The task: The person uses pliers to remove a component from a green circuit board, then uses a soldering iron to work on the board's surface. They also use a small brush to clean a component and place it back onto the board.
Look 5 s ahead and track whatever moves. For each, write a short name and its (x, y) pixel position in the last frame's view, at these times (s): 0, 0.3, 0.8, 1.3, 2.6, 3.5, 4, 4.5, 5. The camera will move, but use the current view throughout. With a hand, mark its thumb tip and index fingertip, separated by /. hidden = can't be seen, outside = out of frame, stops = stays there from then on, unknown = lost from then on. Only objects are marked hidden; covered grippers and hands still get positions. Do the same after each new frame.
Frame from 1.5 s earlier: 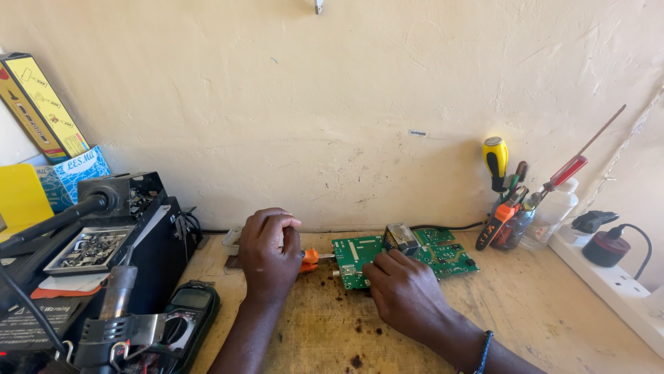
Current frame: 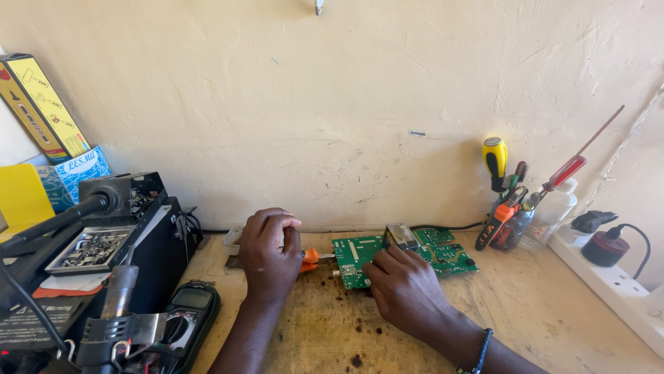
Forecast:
thin metal tweezers: (392, 238) (393, 237) (398, 229) (402, 220) (396, 211) (408, 223) hidden hidden hidden
right hand: (376, 278)/(368, 273) (379, 281)/(371, 275) (375, 264)/(375, 271) (371, 259)/(365, 265) (369, 249)/(360, 257) (375, 261)/(368, 265) (387, 269)/(367, 262) (376, 275)/(356, 270) (373, 270)/(355, 269)

